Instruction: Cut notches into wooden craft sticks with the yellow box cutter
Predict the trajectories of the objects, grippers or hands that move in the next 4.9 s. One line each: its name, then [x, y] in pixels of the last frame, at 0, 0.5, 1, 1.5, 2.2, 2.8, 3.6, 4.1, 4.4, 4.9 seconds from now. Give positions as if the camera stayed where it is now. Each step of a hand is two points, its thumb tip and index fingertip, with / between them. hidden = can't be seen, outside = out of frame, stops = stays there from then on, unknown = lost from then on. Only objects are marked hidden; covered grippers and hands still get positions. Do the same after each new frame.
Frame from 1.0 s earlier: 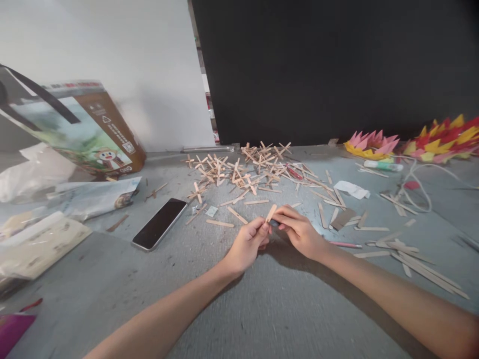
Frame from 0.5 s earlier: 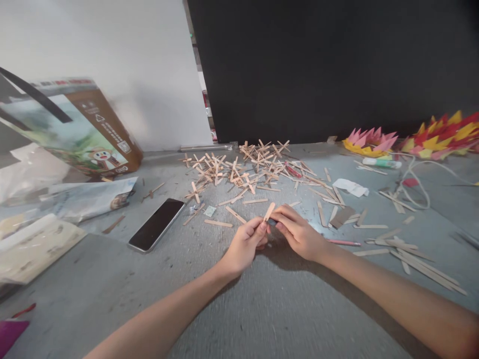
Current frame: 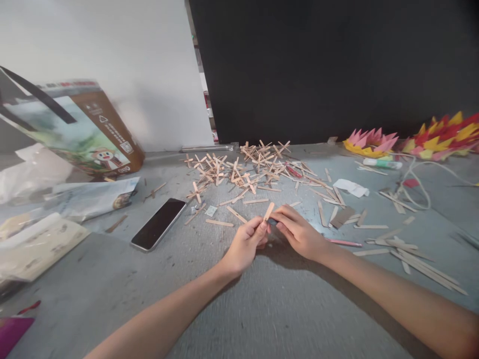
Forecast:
yellow box cutter: [273, 222] [273, 222] [273, 222] [274, 218] [273, 221] [277, 225] [274, 221] [283, 223] [284, 219] [282, 228]
wooden craft stick: [268, 214] [267, 214] [267, 214] [266, 212] [268, 214] [260, 209] [265, 213] [264, 214] [263, 212] [260, 217]
left hand: [267, 221]/[266, 235] [268, 222]/[266, 235] [267, 221]/[265, 234] [266, 220]/[267, 232] [266, 222]/[268, 233] [261, 217]/[263, 228] [267, 224]/[267, 233] [267, 224]/[268, 232] [265, 222]/[269, 228] [270, 236]/[267, 225]
right hand: [277, 225]/[264, 221] [277, 226]/[265, 222] [276, 225]/[264, 221] [279, 221]/[266, 214] [278, 224]/[265, 219] [282, 227]/[271, 226] [278, 225]/[269, 220] [274, 224]/[273, 220] [278, 223]/[273, 216] [267, 228]/[273, 239]

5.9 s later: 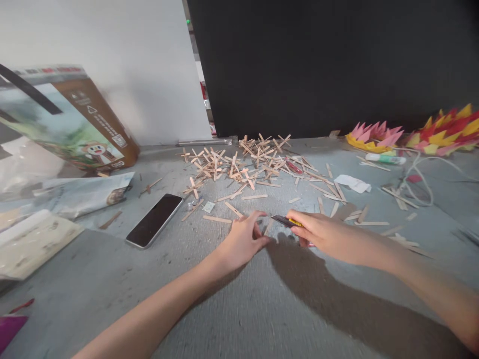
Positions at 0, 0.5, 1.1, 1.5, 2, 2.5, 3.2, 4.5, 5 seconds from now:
yellow box cutter: [290, 222] [289, 238] [286, 230] [283, 236] stops
left hand: [270, 239]/[269, 218] [271, 246]/[276, 228] [274, 248]/[272, 226] stops
right hand: [294, 231]/[301, 237] [298, 249]/[281, 234] [299, 240]/[284, 224] [295, 245]/[280, 230] [298, 247]/[279, 230] [300, 247]/[280, 231] [302, 247]/[280, 232] [294, 243]/[278, 231] [296, 245]/[279, 233]

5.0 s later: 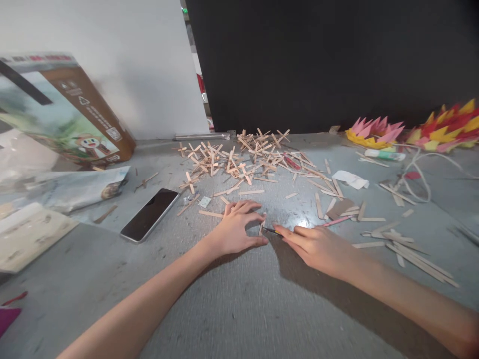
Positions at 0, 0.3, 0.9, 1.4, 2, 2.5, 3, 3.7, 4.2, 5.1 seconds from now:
yellow box cutter: [278, 232] [279, 231] [276, 232] [276, 233] [278, 233] [277, 235] [278, 232] [285, 230] [285, 230] [298, 227]
left hand: [269, 243]/[267, 223] [269, 242]/[266, 224] [268, 243]/[266, 223] [268, 242]/[266, 224] [268, 242]/[267, 225] [269, 242]/[270, 214] [266, 242]/[267, 213] [266, 237]/[267, 209] [266, 237]/[267, 209] [271, 237]/[267, 204]
right hand: [291, 239]/[275, 228] [290, 239]/[286, 234] [287, 234]/[288, 232] [293, 236]/[287, 234] [285, 236]/[287, 233] [299, 240]/[288, 239] [296, 235]/[290, 233] [286, 233]/[289, 232] [285, 233]/[289, 232] [288, 225]/[290, 229]

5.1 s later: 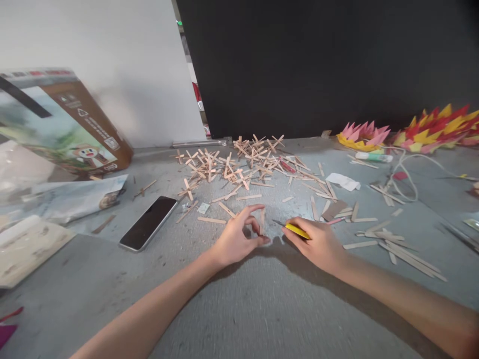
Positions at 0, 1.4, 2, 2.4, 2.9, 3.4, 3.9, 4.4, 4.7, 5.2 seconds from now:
yellow box cutter: [295, 230] [294, 229] [297, 224] [289, 216] [307, 217] stops
wooden craft stick: [263, 221] [273, 231] [270, 226] [266, 219] [255, 212] [243, 211] [242, 202] [258, 207] [243, 201] [246, 201]
wooden craft stick: [227, 209] [227, 209] [227, 209] [227, 209] [227, 209] [238, 204] [252, 198] [254, 196] [253, 203] [251, 213]
left hand: [269, 241]/[264, 208] [283, 251]/[273, 217] [279, 245]/[268, 212] [273, 236]/[264, 207] [262, 225]/[254, 213] [251, 216]/[246, 217] [248, 211]/[244, 205] [261, 219]/[257, 219] [250, 212]/[243, 207] [251, 213]/[247, 204]
right hand: [285, 229]/[288, 232] [275, 236]/[277, 241] [281, 225]/[287, 235] [289, 218]/[289, 226] [263, 213]/[259, 211] [242, 219]/[243, 216] [269, 197]/[264, 202] [272, 198]/[267, 196] [268, 205]/[257, 203] [258, 214]/[261, 225]

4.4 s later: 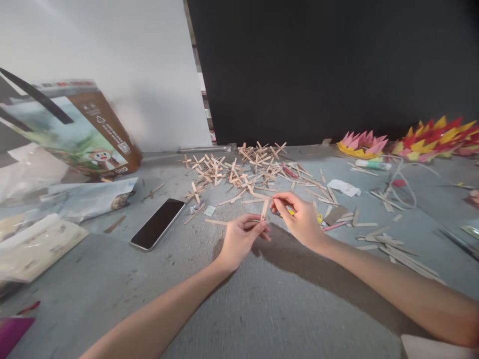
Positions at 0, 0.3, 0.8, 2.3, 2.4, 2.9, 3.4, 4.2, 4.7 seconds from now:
yellow box cutter: [308, 216] [308, 216] [308, 216] hidden hidden [290, 211] [290, 217] [281, 231] [291, 220]
wooden craft stick: [264, 209] [249, 204] [252, 203] [247, 201] [248, 202] [253, 204] [247, 208] [255, 209] [257, 208]
wooden craft stick: [263, 197] [263, 204] [261, 213] [273, 211] [275, 217] stops
left hand: [267, 220]/[263, 221] [256, 214]/[249, 210] [257, 215]/[253, 207] [251, 210]/[246, 206] [253, 210]/[249, 211] [257, 211]/[253, 217] [257, 212]/[253, 216] [264, 220]/[267, 226] [264, 218]/[260, 230]
right hand: [277, 201]/[273, 199] [273, 207]/[263, 206] [264, 216]/[266, 227] [275, 215]/[282, 229] [278, 214]/[284, 227] [291, 216]/[290, 211] [285, 219]/[285, 223] [276, 234]/[268, 232] [285, 224]/[282, 224]

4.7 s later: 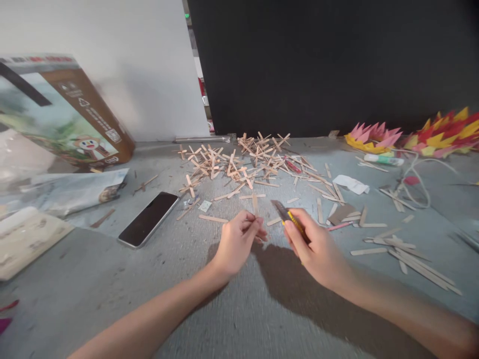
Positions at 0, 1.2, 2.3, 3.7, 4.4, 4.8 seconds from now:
yellow box cutter: [294, 221] [296, 252] [310, 238] [269, 215] stops
wooden craft stick: [256, 205] [274, 248] [277, 255] [259, 223] stops
left hand: [263, 218]/[258, 229] [280, 268]/[277, 241] [284, 263]/[275, 246] [265, 235]/[262, 217] stops
right hand: [286, 225]/[283, 224] [301, 251]/[303, 255] [309, 245]/[314, 243] [273, 218]/[279, 216] stops

